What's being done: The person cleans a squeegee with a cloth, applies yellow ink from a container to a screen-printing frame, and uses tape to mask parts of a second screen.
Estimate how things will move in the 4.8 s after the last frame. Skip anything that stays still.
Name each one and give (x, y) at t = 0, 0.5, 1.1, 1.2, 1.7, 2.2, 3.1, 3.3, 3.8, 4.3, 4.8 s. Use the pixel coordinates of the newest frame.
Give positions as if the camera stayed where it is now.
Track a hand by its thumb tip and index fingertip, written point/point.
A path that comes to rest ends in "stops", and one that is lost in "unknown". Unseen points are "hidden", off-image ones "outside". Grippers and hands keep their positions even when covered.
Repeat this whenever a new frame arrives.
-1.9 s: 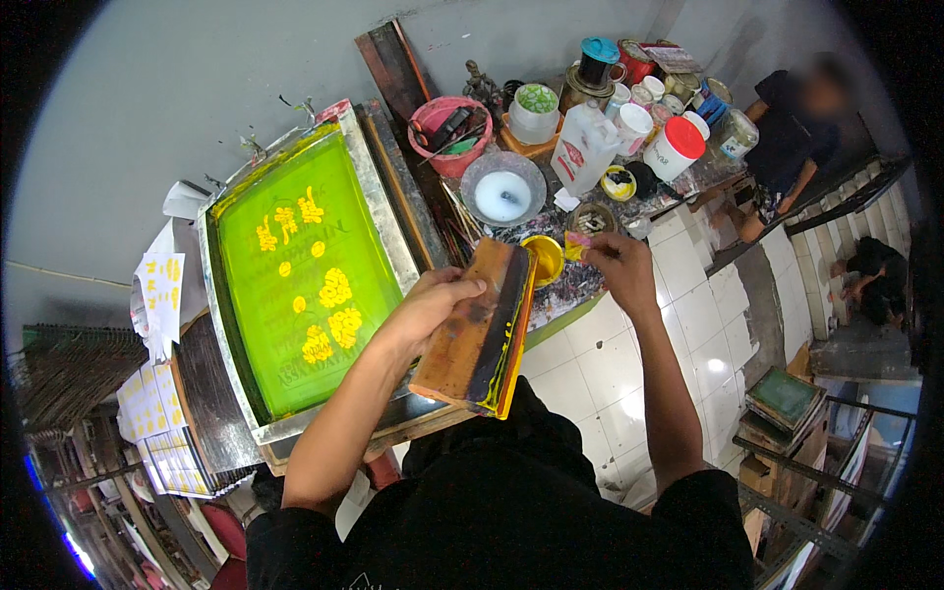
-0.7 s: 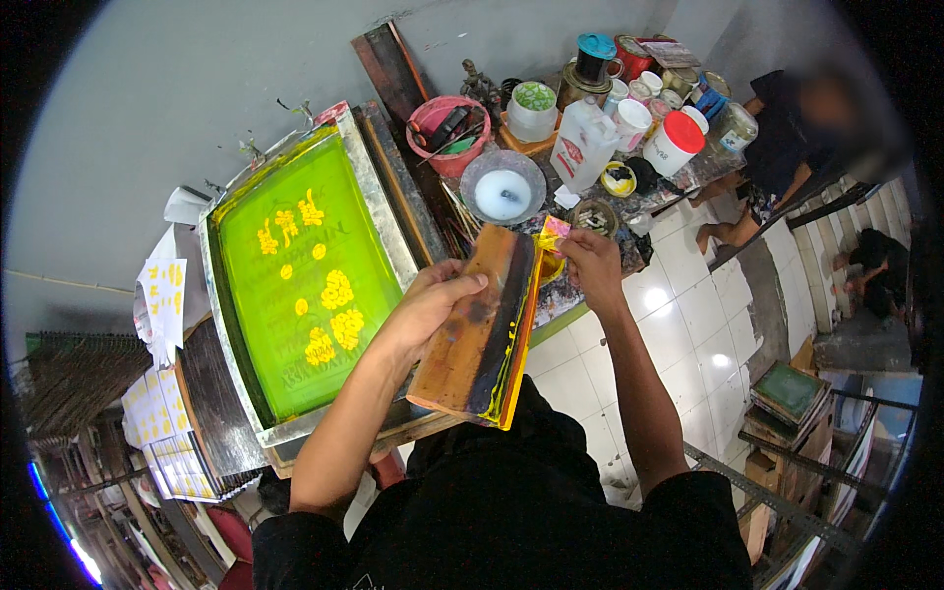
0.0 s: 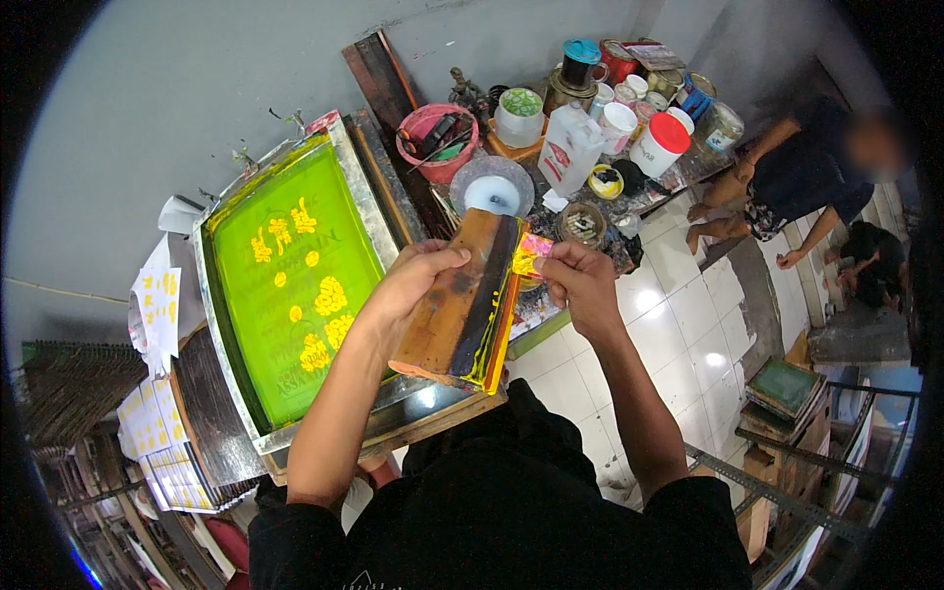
wooden squeegee with orange blade: (463, 301) (458, 313) (467, 315) (466, 315) (483, 234) (499, 162) (472, 129) (473, 143) (516, 186) (469, 230) (429, 313)
small pink scraper card: (531, 255) (539, 261) (547, 280) (549, 268) (556, 179) (555, 184) (544, 235) (540, 253) (542, 279) (567, 265) (548, 253)
left hand: (465, 254)/(468, 261) (461, 269)/(463, 273) (478, 273)/(471, 274) (474, 271)/(470, 272) (476, 186)/(483, 174) (476, 123)/(487, 111) (449, 110)/(437, 95) (471, 151)/(453, 120) (503, 223)/(489, 192) (475, 265)/(470, 248) (403, 313)/(426, 295)
right hand: (541, 259)/(548, 267) (558, 266)/(557, 263) (571, 296)/(563, 289) (571, 291)/(564, 281) (566, 190)/(568, 196) (564, 191)/(565, 191) (554, 240)/(551, 234) (558, 259)/(555, 254) (563, 302)/(555, 290) (578, 272)/(577, 267) (566, 258)/(557, 259)

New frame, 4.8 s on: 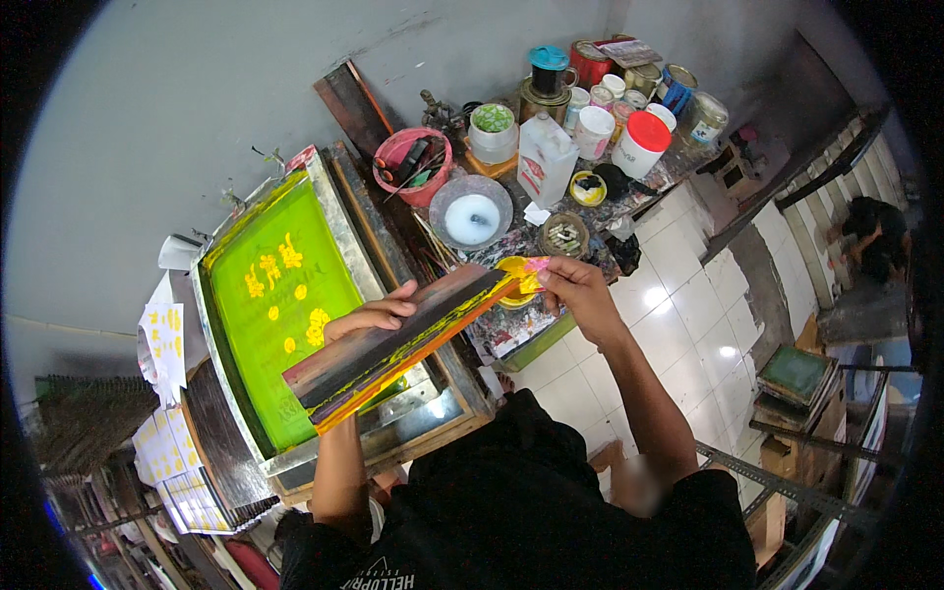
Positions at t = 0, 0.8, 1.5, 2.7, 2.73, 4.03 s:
wooden squeegee with orange blade: (401, 344) (408, 367) (406, 369) (429, 342) (430, 339) (441, 329)
small pink scraper card: (525, 271) (505, 263) (504, 263) (485, 306) (484, 310) (504, 290)
left hand: (376, 345)/(399, 326) (400, 353)/(414, 337) (401, 359)/(411, 341) (430, 322)/(440, 310) (431, 319)/(441, 307) (435, 314)/(444, 302)
right hand: (543, 275)/(534, 276) (521, 262)/(519, 257) (517, 261)/(513, 261) (498, 302)/(490, 300) (496, 307)/(488, 304) (512, 297)/(508, 297)

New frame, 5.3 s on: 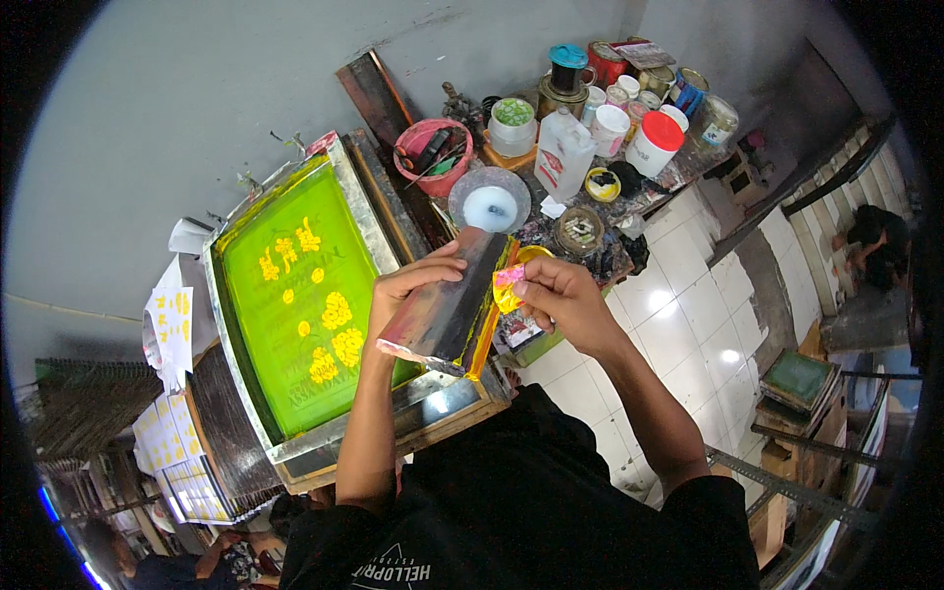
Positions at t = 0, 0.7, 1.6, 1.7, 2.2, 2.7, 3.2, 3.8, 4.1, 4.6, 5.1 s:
wooden squeegee with orange blade: (451, 305) (423, 282) (498, 203) (496, 203) (417, 204) (359, 260) (370, 272) (397, 265) (419, 256) (409, 247) (426, 251)
small pink scraper card: (509, 288) (543, 274) (533, 279) (534, 279) (583, 279) (564, 283) stops
small dark wiping cloth: hidden hidden hidden hidden (612, 257) (612, 257) (611, 256) (611, 259) (539, 270) (449, 248) (445, 156)
left hand: (450, 291)/(458, 277) (433, 280)/(435, 263) (480, 243)/(481, 225) (479, 243)/(480, 228) (423, 238)/(417, 223) (334, 276)/(339, 263) (335, 278)/(350, 264) (365, 264)/(370, 246) (391, 241)/(386, 222) (390, 236)/(362, 209) (420, 263)/(386, 223)
right hand: (518, 286)/(515, 291) (555, 278)/(553, 280) (569, 299)/(562, 294) (570, 300)/(562, 295) (587, 282)/(589, 278) (604, 265)/(614, 250) (610, 265)/(613, 252) (611, 265)/(614, 253) (548, 279)/(547, 261) (461, 270)/(467, 261) (456, 153)/(464, 143)

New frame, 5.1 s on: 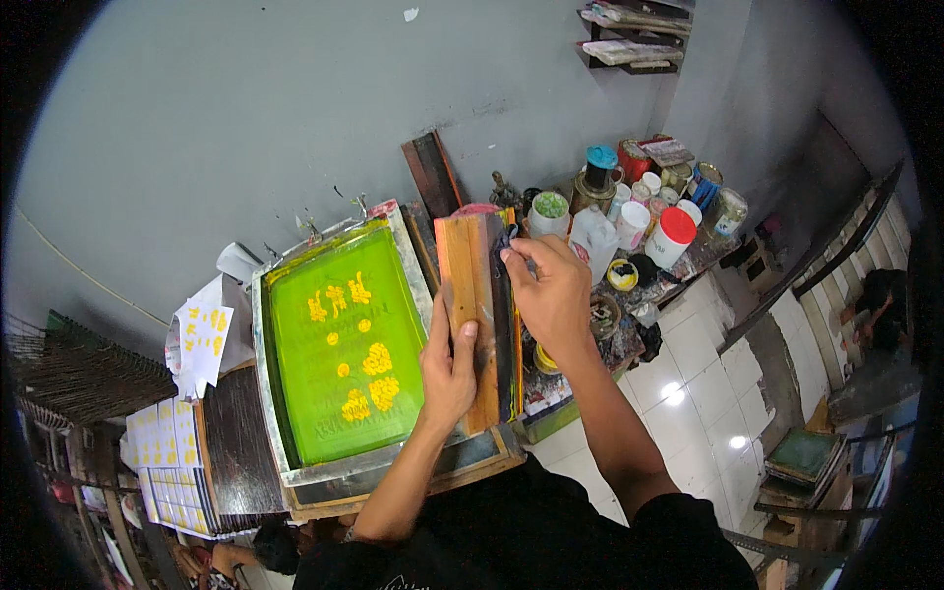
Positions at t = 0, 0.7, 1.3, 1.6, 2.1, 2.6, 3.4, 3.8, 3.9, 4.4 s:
wooden squeegee with orange blade: (476, 317) (428, 292) (424, 278) (423, 281) (380, 274) (424, 314) (429, 341) (428, 341) (422, 340) (427, 333)
small dark wiping cloth: (506, 242) (476, 318) (493, 343) (485, 335) (525, 390) (424, 341) (469, 258) (473, 232) (464, 250) (452, 267)
left hand: (471, 325)/(445, 289) (419, 288)/(394, 260) (407, 264)/(388, 240) (405, 267)/(383, 242) (349, 264)/(356, 249) (434, 305)/(474, 271) (443, 349)/(473, 351) (440, 345)/(466, 347) (440, 346)/(464, 350) (444, 338)/(454, 351)
right hand: (512, 240)/(518, 233) (478, 322)/(481, 316) (493, 366)/(494, 357) (492, 357)/(493, 349) (533, 383)/(530, 373) (447, 358)/(448, 342) (480, 250)/(484, 242) (477, 241)/(483, 233) (475, 249)/(481, 241) (459, 281)/(463, 269)

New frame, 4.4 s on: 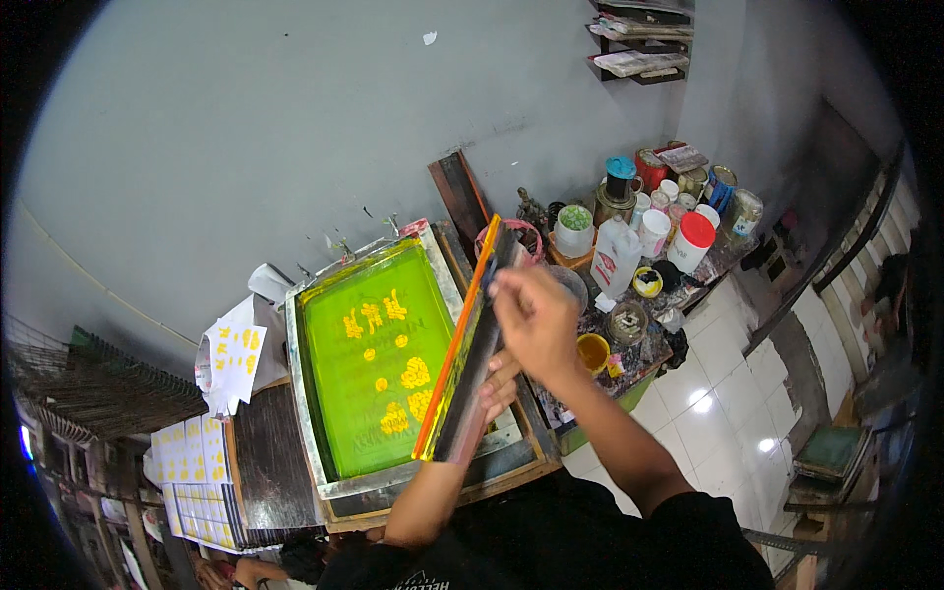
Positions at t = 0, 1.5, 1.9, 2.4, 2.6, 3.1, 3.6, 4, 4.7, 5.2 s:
wooden squeegee with orange blade: (468, 342) (468, 301) (473, 301) (430, 312) (413, 271) (479, 101) (505, 164) (503, 176) stops
small dark wiping cloth: (493, 277) (442, 365) (447, 366) (639, 265) (668, 324) (644, 338) stops
left hand: (484, 346)/(495, 358) (480, 303)/(516, 286) (480, 299)/(520, 274) (421, 302)/(456, 274) (372, 246)/(394, 236) (471, 105)/(458, 100) (502, 171)/(494, 161) (497, 185)/(493, 179) (470, 344)/(478, 334) (592, 420)/(591, 413)
right hand: (500, 290)/(503, 279) (459, 382)/(459, 369) (461, 389)/(460, 375) (636, 276)/(640, 270) (666, 328)/(669, 322) (656, 364)/(658, 357) (649, 428)/(652, 425) (646, 417)/(646, 416) (640, 371)/(644, 357) (649, 300)/(658, 286)

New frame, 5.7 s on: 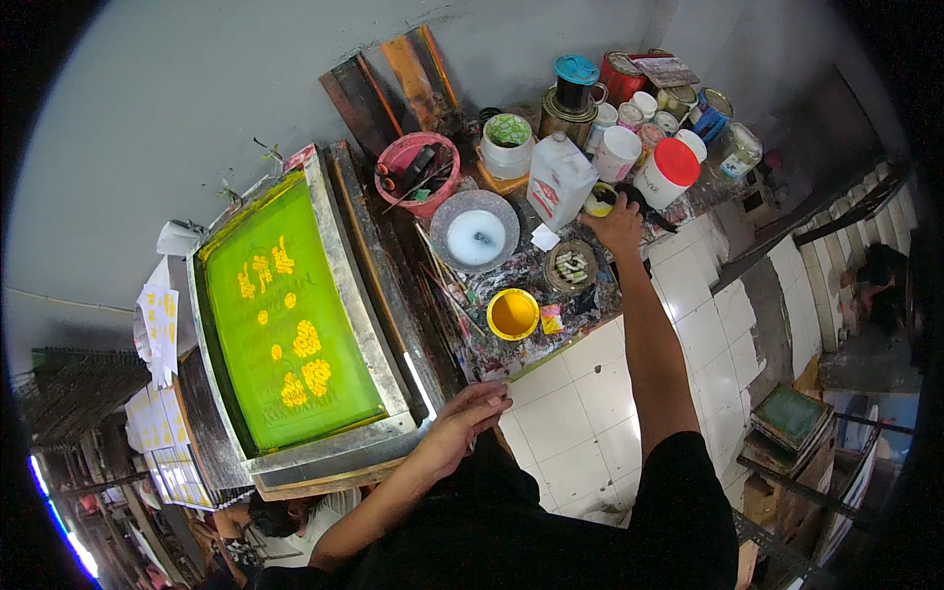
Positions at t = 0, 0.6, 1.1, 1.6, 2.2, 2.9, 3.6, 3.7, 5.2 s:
yellow ink jar: (513, 314) (513, 314) (513, 314) (513, 314) (505, 311) (403, 314) (439, 357) (447, 361) (513, 309)
yellow-stained white jar lid: (599, 201) (590, 244) (577, 297) (496, 319) (552, 304) (612, 364) (459, 369) (452, 365) (506, 304)
left hand: (495, 400)/(503, 387) (495, 403)/(505, 387) (472, 360)/(483, 354) (478, 336)/(487, 328) (532, 336)/(492, 296) (382, 375)/(388, 283) (486, 387)/(468, 292) (493, 384)/(473, 292) (546, 316)/(503, 287)
right hand: (580, 218)/(623, 200) (618, 229)/(626, 194) (588, 314)/(581, 260) (516, 343)/(499, 285) (577, 288)/(563, 279) (661, 358)/(577, 275) (457, 377)/(463, 280) (458, 379)/(459, 289) (512, 322)/(527, 262)

